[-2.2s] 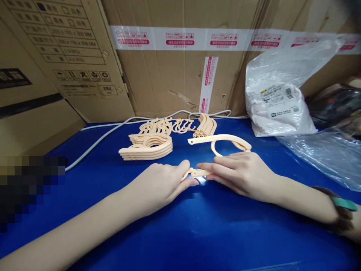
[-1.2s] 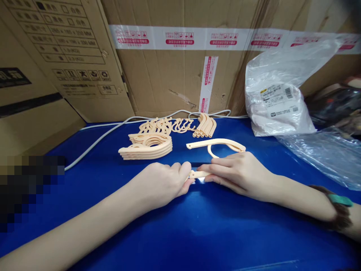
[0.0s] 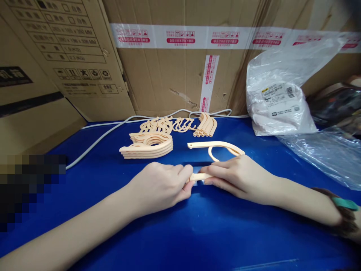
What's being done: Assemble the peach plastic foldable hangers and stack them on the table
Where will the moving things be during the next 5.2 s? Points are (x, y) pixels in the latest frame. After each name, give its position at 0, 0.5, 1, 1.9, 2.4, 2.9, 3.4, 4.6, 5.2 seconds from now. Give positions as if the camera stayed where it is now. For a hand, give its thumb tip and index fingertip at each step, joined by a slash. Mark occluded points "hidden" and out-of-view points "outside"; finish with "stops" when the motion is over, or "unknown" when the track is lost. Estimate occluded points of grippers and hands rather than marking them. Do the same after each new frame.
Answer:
peach foldable hanger: (226, 151) (225, 152) (225, 152) (224, 153) (225, 152) (220, 160) (222, 163) (219, 174) (218, 173)
left hand: (191, 179)/(180, 185) (190, 184)/(182, 188) (188, 187)/(182, 191) (192, 190)/(184, 193) (188, 181)/(182, 187) (191, 179)/(181, 183) (192, 184)/(182, 190) (197, 188)/(199, 181) (195, 196)/(199, 182)
right hand: (208, 181)/(206, 181) (209, 185)/(203, 180) (210, 186)/(203, 180) (213, 190)/(204, 184) (210, 184)/(207, 178) (219, 146)/(222, 144) (219, 152)/(222, 150) (221, 153)/(219, 151) (221, 156)/(219, 154)

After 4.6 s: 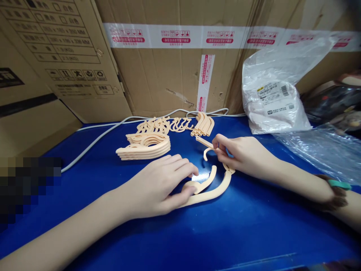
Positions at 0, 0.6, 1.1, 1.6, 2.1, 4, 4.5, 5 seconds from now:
peach foldable hanger: (215, 173) (214, 172) (209, 175) (196, 184) (186, 185) (186, 178) (184, 179) (186, 175)
peach hanger end clip: (197, 186) (192, 186) (191, 168) (191, 164) hidden hidden hidden hidden
peach hanger end clip: hidden hidden hidden hidden hidden (154, 124) (163, 103) (209, 138)
left hand: (194, 187)/(196, 181) (192, 196)/(196, 181) (185, 172)/(177, 176) (192, 178)/(184, 173) (184, 175)/(190, 173) (178, 171)/(180, 172) (178, 172)/(180, 172) (176, 167)/(180, 170)
right hand: (218, 152)/(216, 150) (217, 155)/(216, 153) (214, 167)/(212, 165) (202, 192)/(207, 189) (205, 190)/(207, 186) (154, 124)/(161, 121) (165, 102)/(170, 104) (217, 143)/(220, 148)

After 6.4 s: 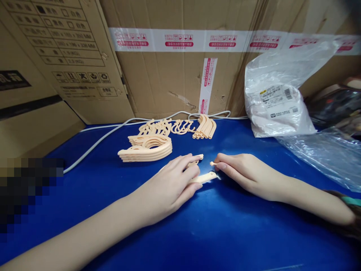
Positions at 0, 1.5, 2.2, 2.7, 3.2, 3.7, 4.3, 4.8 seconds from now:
peach foldable hanger: (196, 171) (196, 170) (197, 172) (197, 172) (197, 173) (197, 174) (199, 185) (194, 184)
peach hanger end clip: (213, 163) (218, 173) (227, 178) (227, 178) (228, 180) (227, 182) (234, 195) (236, 193)
left hand: (200, 184)/(198, 184) (200, 184)/(201, 176) (201, 188)/(202, 183) (200, 188)/(202, 186) (201, 189)/(203, 187) (200, 190)/(203, 187) (203, 194)/(201, 192) (193, 177)/(200, 167)
right hand: (217, 166)/(222, 177) (218, 177)/(211, 175) (218, 182)/(213, 177) (218, 182)/(217, 178) (217, 183)/(215, 179) (217, 185)/(216, 181) (222, 203)/(235, 199) (222, 214)/(227, 195)

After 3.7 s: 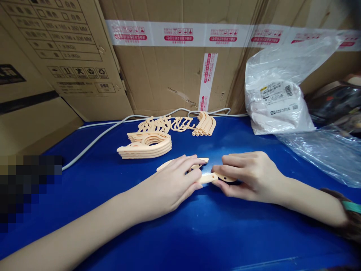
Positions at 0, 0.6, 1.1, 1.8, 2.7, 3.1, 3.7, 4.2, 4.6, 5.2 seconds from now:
peach foldable hanger: (196, 170) (199, 181) (194, 180) (193, 180) (193, 184) (193, 179) (195, 180) (206, 182) (202, 182) (199, 169)
peach hanger end clip: (227, 178) (234, 191) (236, 189) (226, 184) hidden hidden hidden hidden hidden hidden
left hand: (200, 186)/(202, 183) (202, 190)/(200, 188) (193, 174)/(199, 163) (193, 174)/(198, 162) (191, 171)/(198, 162) (182, 169)/(201, 160) (187, 174)/(205, 166) (192, 188)/(207, 163) (203, 205)/(204, 161) (200, 188)/(200, 152)
right hand: (217, 181)/(216, 177) (221, 199)/(234, 194) (222, 209)/(227, 191) (222, 213)/(218, 185) (225, 216)/(212, 220) (224, 188)/(208, 194) (218, 173)/(211, 171) (214, 181)/(207, 167) (219, 205)/(200, 169) (216, 165)/(221, 171)

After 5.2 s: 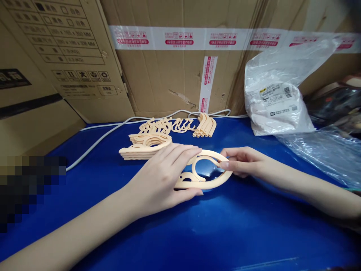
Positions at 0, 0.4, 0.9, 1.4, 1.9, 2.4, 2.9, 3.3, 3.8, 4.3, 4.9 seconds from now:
peach foldable hanger: (200, 170) (200, 169) (158, 127) (150, 138) stops
left hand: (201, 188)/(201, 153) (198, 188)/(201, 155) (159, 143)/(156, 115) (147, 147)/(149, 127) (150, 148)/(150, 128) (152, 148)/(148, 126) (151, 147)/(149, 126) (152, 146)/(149, 125) (151, 145)/(149, 125) (150, 149)/(149, 125) (150, 148)/(149, 125)
right hand: (217, 165)/(222, 172) (216, 166)/(221, 172) (218, 177)/(206, 159) (218, 183)/(205, 164) stops

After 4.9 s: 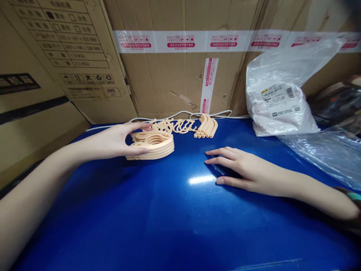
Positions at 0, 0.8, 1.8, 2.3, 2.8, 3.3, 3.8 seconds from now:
left hand: (152, 148)/(151, 126) (155, 147)/(151, 126) (184, 163)/(192, 144) (194, 181)/(201, 163) stops
right hand: (218, 183)/(206, 165) (218, 183)/(205, 165) (218, 183)/(205, 162) (218, 183)/(205, 163) (200, 137)/(198, 134) (179, 129)/(182, 127) (186, 125)/(185, 125)

